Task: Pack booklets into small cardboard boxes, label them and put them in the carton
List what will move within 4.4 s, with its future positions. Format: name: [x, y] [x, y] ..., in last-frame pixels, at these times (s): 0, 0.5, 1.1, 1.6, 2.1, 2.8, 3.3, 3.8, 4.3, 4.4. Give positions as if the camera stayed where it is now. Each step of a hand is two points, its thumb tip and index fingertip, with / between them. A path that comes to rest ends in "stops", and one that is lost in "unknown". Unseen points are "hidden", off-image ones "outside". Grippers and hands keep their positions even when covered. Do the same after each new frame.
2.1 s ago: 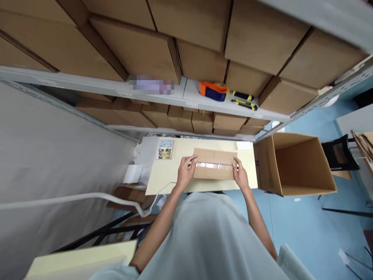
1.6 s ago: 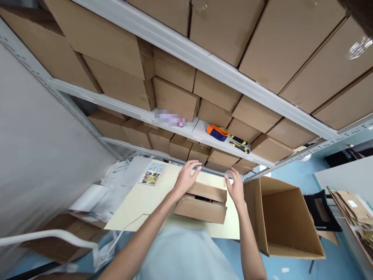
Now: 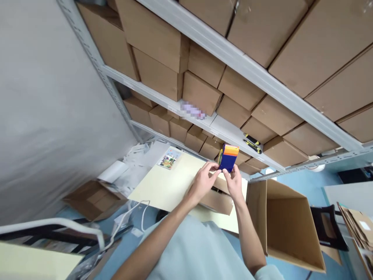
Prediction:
orange and blue tape dispenser: [228, 158] [229, 176] [228, 187] [228, 199] [219, 216] [223, 187] [219, 185] [216, 185] [217, 188] [218, 188]
left hand: [219, 169]/[219, 168] [215, 181]/[216, 175] [216, 179]/[219, 180] [212, 192]/[215, 197] [194, 199]/[195, 205] [194, 175]/[193, 180] [194, 177]/[191, 181] [193, 179]/[190, 182] [194, 180]/[193, 180] [198, 181]/[198, 181]
right hand: [224, 169]/[225, 166] [221, 186]/[219, 180] [223, 200]/[225, 200] [226, 211]/[227, 211] [219, 232]/[226, 232] [224, 191]/[230, 197] [220, 189]/[224, 195] [215, 189]/[223, 196] [216, 192]/[223, 197] [216, 194]/[223, 198]

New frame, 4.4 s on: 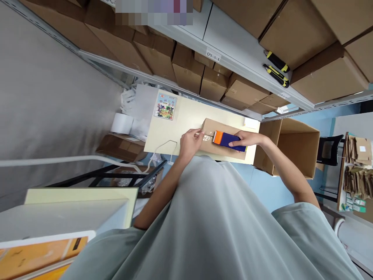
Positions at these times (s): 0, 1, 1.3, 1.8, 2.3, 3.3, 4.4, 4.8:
orange and blue tape dispenser: [229, 141] [271, 154] [265, 150] [255, 147] [260, 128] hidden [241, 48] [241, 48]
left hand: [203, 132]/[203, 131] [204, 132]/[202, 129] [203, 131]/[200, 128] [201, 132]/[199, 129] [247, 131]/[249, 123] [235, 95]/[239, 79] [219, 137]/[200, 124] [226, 136]/[207, 119]
right hand: [228, 148]/[236, 150] [279, 162]/[280, 162] [273, 156]/[274, 159] [256, 153]/[255, 154] [267, 137]/[270, 133] unknown

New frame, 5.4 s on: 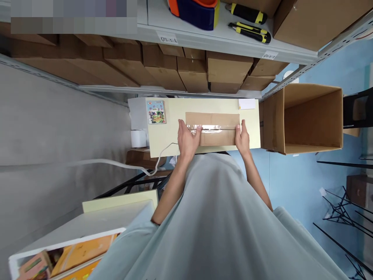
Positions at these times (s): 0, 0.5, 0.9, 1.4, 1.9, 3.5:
small cardboard box: [212, 129] [213, 125] [211, 96] [210, 124] [207, 120] [212, 127]
left hand: [200, 126]/[183, 119] [187, 119]/[189, 117] [186, 129]/[182, 121] [186, 138]/[186, 134] [178, 117]/[183, 118] [123, 117]/[130, 119]
right hand: [237, 125]/[243, 119] [240, 120]/[238, 112] [239, 129]/[238, 120] [229, 136]/[232, 130] [235, 117]/[231, 115] [148, 128]/[154, 120]

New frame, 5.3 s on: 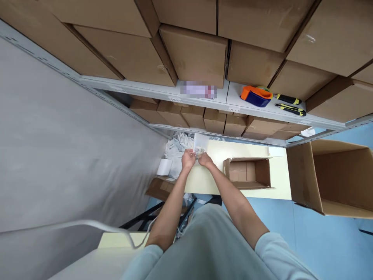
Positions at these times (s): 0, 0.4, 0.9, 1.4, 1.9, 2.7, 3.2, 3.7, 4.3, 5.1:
colourful booklet: [200, 149] [221, 158] [268, 177] [268, 177] [251, 174] [251, 173] [251, 173] hidden hidden hidden
translucent white sleeve: [200, 145] [220, 151] [261, 168] [262, 173] [247, 171] [242, 166] stops
left hand: [194, 154]/[193, 152] [215, 165]/[208, 161] [268, 173]/[262, 157] [269, 173]/[268, 172] [244, 170]/[247, 170] [238, 173]/[240, 164] [243, 189]/[239, 175] [237, 174]/[235, 153] [238, 169]/[234, 164] [237, 167]/[234, 163]
right hand: [199, 160]/[200, 155] [230, 164]/[236, 151] [279, 176]/[273, 176] [279, 173]/[273, 171] [260, 170]/[254, 169] [264, 171]/[261, 165] [260, 189]/[259, 177] [262, 173]/[272, 153] [264, 168]/[261, 166] [264, 167]/[260, 165]

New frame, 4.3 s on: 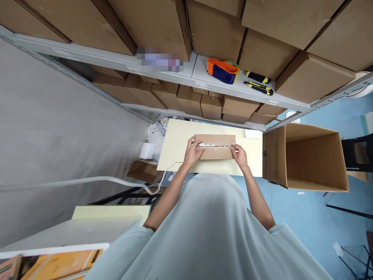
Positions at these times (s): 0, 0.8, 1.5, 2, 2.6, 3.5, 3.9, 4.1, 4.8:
small cardboard box: [214, 147] [216, 147] [208, 149] [204, 148] stops
orange and blue tape dispenser: [223, 71] [223, 71] [223, 71] [223, 71] [217, 67] [228, 128] [213, 139] [215, 141] [223, 155]
left hand: [204, 148]/[202, 143] [205, 146]/[202, 143] [198, 147]/[199, 144] [199, 132]/[202, 132] [212, 97]/[217, 97] [202, 141]/[207, 137] [162, 136]/[164, 122] [163, 139]/[170, 132] [179, 163]/[188, 166]
right hand: [231, 148]/[230, 146] [232, 147]/[230, 146] [228, 150]/[227, 151] [228, 131]/[227, 130] [216, 72]/[215, 69] [206, 137]/[205, 135] [205, 150]/[205, 149] [208, 151]/[207, 153] [218, 165]/[217, 166]

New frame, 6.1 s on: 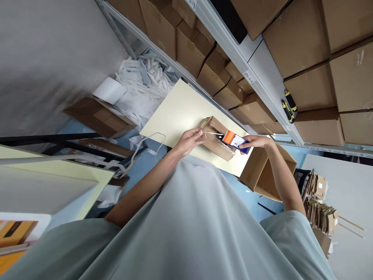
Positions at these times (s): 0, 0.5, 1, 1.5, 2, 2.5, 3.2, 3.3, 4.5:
small cardboard box: [217, 139] [217, 139] [217, 139] [217, 139] [217, 139] [218, 142] [222, 147] [223, 149] hidden
orange and blue tape dispenser: [237, 142] [228, 144] [225, 142] [222, 140] [222, 140] [226, 142] [233, 149] [235, 152] [260, 176]
left hand: [204, 132]/[201, 134] [204, 129]/[200, 130] [202, 123]/[197, 124] [199, 123]/[196, 123] [201, 126]/[199, 121] [202, 151]/[217, 125] [208, 151]/[219, 130] [208, 152]/[221, 132] unknown
right hand: [239, 149]/[241, 152] [230, 151]/[231, 152] [226, 148]/[228, 151] [222, 146]/[225, 149] [222, 146]/[225, 149] [224, 145]/[226, 151] [231, 155]/[234, 158] [233, 156]/[235, 160] [258, 179]/[259, 184]

